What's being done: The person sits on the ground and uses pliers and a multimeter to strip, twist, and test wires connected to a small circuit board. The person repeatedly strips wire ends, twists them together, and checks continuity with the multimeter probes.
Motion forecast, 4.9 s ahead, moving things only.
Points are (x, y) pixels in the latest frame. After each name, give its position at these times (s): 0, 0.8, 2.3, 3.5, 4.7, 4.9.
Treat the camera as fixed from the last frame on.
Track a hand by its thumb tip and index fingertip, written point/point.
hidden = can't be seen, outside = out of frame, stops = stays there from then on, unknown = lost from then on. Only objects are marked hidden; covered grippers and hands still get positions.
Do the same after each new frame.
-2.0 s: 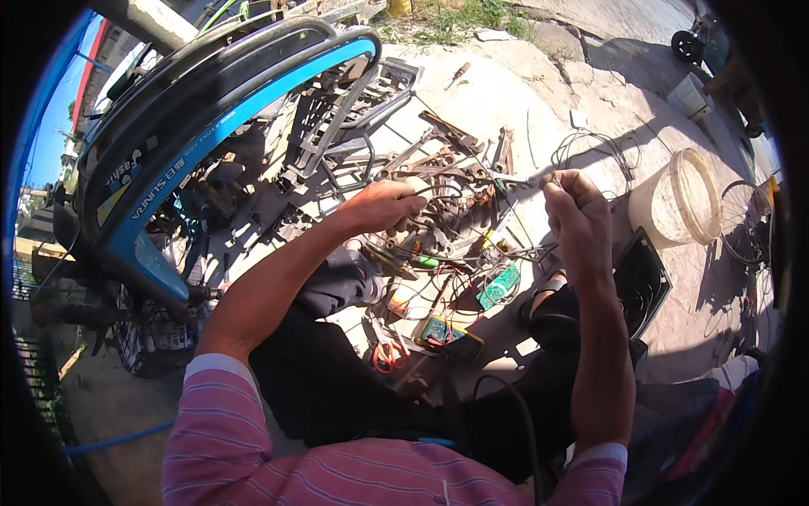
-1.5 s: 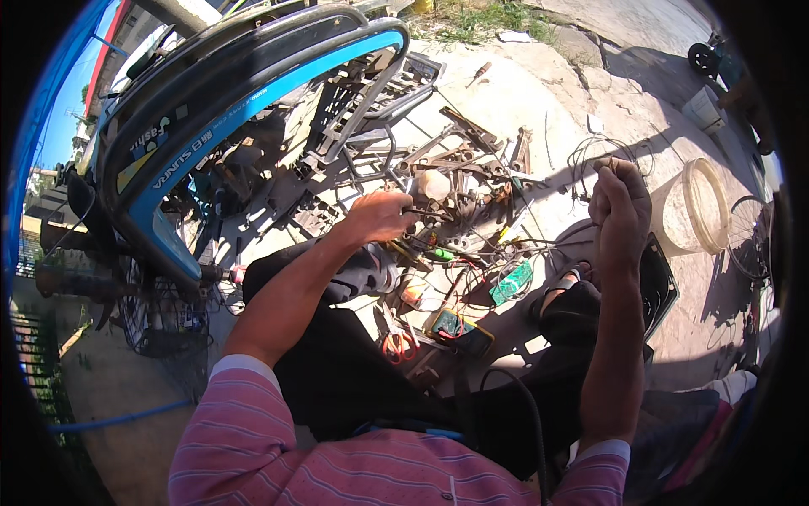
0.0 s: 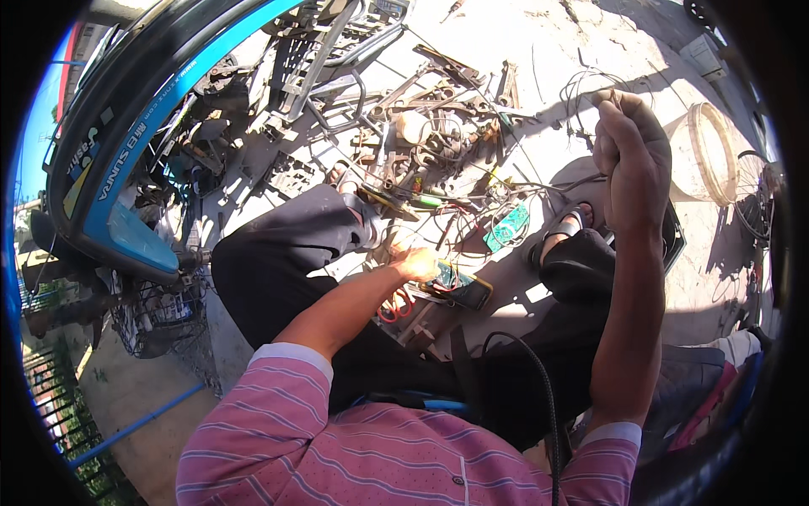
red multimeter probe: hidden hidden (380, 272) (419, 193) (484, 164) (496, 151)
black power cord with plug: (550, 187) (551, 185) (540, 178) hidden (529, 215) (538, 213)
left hand: (436, 270)/(428, 268) (399, 259)/(385, 235) (392, 238)/(390, 238) (445, 143)/(445, 165) (476, 220)/(482, 209) (473, 229)/(470, 226)
right hand: (606, 104)/(593, 98) (599, 108)/(582, 102) (570, 108)/(556, 107) (451, 215)/(453, 184) (534, 119)/(518, 137) (549, 113)/(534, 128)

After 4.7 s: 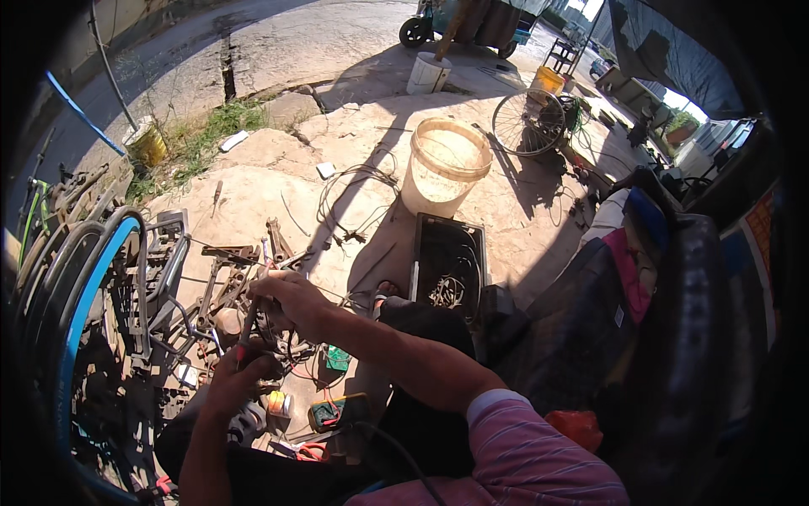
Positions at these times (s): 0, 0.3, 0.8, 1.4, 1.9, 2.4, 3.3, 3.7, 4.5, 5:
red multimeter probe: (248, 329) (250, 316) (261, 302) (252, 345) (268, 340) (268, 337) (253, 346) (226, 348) (228, 324) (232, 326)
black multimeter probe: hidden hidden hidden hidden hidden (146, 300) (239, 357) (222, 334) (214, 325) (224, 326)
black power cord with plug: (291, 339) (295, 334) (297, 327) (296, 350) (295, 357) (296, 356) (277, 377) (265, 372) (259, 366) (270, 378)
left hand: (269, 363)/(273, 354) (276, 369)/(275, 368) (252, 350)/(247, 354) (184, 325)/(184, 319) (198, 334)/(198, 328) (154, 338)/(157, 325) (256, 362)/(250, 335) (235, 348)/(225, 327) (236, 336)/(239, 332) (243, 337)/(245, 341)
right hand: (253, 284)/(253, 300) (258, 273)/(259, 288) (275, 253)/(270, 271) (252, 303)/(257, 320) (269, 293)/(268, 305) (265, 301)/(266, 310) (266, 303)/(265, 320) (263, 309)/(258, 322) (261, 327)/(251, 319) (260, 329)/(253, 323)

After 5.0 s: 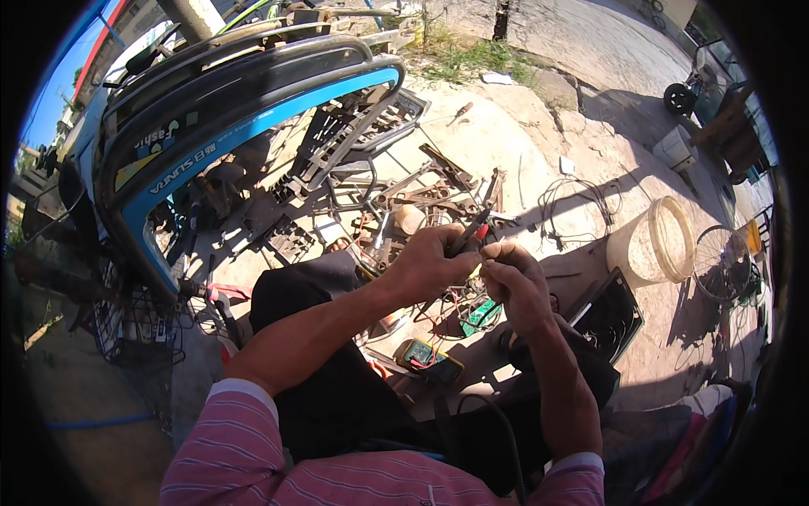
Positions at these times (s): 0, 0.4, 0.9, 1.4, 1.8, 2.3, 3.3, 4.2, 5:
red multimeter probe: (474, 240) (487, 280) (464, 261) (470, 259) (477, 255) (526, 232) (509, 287) (496, 280) (462, 330)
black multimeter probe: (465, 234) hidden hidden hidden (450, 235) (441, 238) (453, 202) (442, 311) (393, 227)
black power cord with plug: (461, 307) (460, 332) (473, 315) (475, 310) (489, 292) (517, 271) (515, 305) (529, 294) (482, 239)
left hand: (481, 259)/(470, 261) (477, 297)/(461, 291) (470, 278)/(443, 277) (473, 279)/(460, 282) (471, 244)/(459, 257) (450, 246)/(442, 263) (470, 222)/(468, 226) (441, 336)/(444, 330) (408, 196)/(422, 176)
right hand: (493, 263)/(488, 252) (506, 250)/(499, 237) (506, 254)/(493, 248) (502, 256)/(496, 253) (523, 230)/(516, 236) (585, 208)/(578, 209) (562, 231)/(554, 242) (546, 232)/(538, 226) (478, 305)/(480, 301)

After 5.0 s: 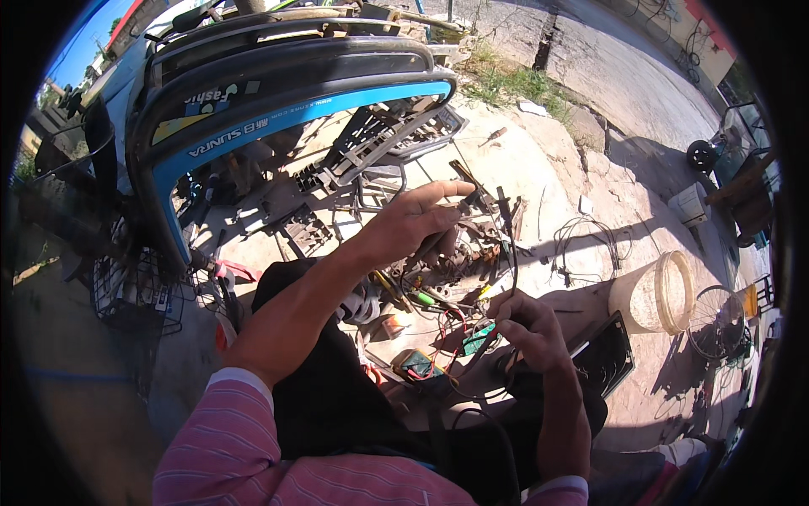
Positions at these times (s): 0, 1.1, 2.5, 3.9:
red multimeter probe: (482, 349) (484, 352) (495, 360) (487, 355)
black multimeter probe: (434, 240) (446, 227) (437, 232) (437, 227)
left hand: (456, 213)/(468, 196) (444, 227)/(473, 210) (435, 232)/(466, 214) (445, 223)/(464, 202)
right hand: (501, 327)/(502, 324) (492, 340)/(495, 336) (500, 347)/(501, 342) (492, 344)/(493, 338)

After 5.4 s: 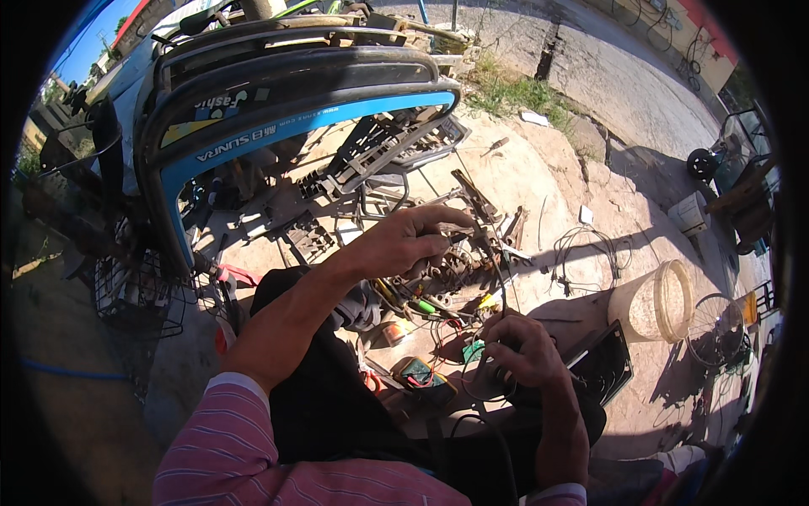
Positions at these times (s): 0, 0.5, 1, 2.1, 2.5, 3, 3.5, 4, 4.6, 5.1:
red multimeter probe: (484, 362) (474, 354) (474, 353) (475, 354) (475, 350) stops
black power cord with plug: (502, 278) (502, 278) (500, 282) (499, 281) (495, 281) (491, 281) (491, 281) (488, 280) (487, 281) (481, 284)
left hand: (445, 241)/(466, 222) (446, 240)/(467, 220) (443, 243)/(467, 224) (441, 246)/(463, 227) (450, 244)/(467, 226) (447, 245)/(462, 230) (447, 251)/(458, 230) stops
right hand: (490, 350)/(490, 342) (486, 340)/(486, 336) (483, 342)/(485, 337) (481, 345)/(481, 339) stops

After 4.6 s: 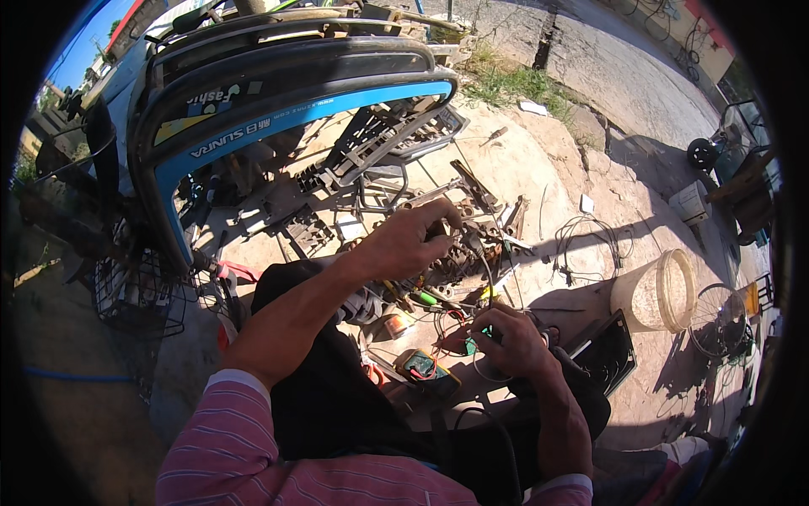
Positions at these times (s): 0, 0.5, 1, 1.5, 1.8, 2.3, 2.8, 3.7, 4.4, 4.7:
black multimeter probe: (442, 231) (441, 229) (436, 221) (439, 224) (438, 222) (439, 225) (441, 229) (442, 227) (455, 217) (473, 246)
black power cord with plug: (488, 272) (482, 275) (486, 268) (492, 266) (489, 266) (489, 266) (492, 267) (494, 265) (504, 264) (532, 257)
left hand: (448, 242)/(451, 227) (447, 240)/(455, 223) (440, 233)/(443, 220) (447, 233)/(447, 221) (449, 233)/(447, 221) (451, 236)/(449, 224) (451, 241)/(449, 226) (449, 237)/(449, 229) (462, 227)/(463, 214) (484, 254)/(482, 246)
right hand: (476, 339)/(478, 331) (478, 337)/(479, 328) (481, 332)/(483, 323) (484, 327)/(486, 320) (482, 328)/(486, 321) (482, 328)/(485, 322) (481, 329)/(484, 323) (480, 329)/(483, 322) (486, 320)/(487, 317) (506, 303)/(503, 302)

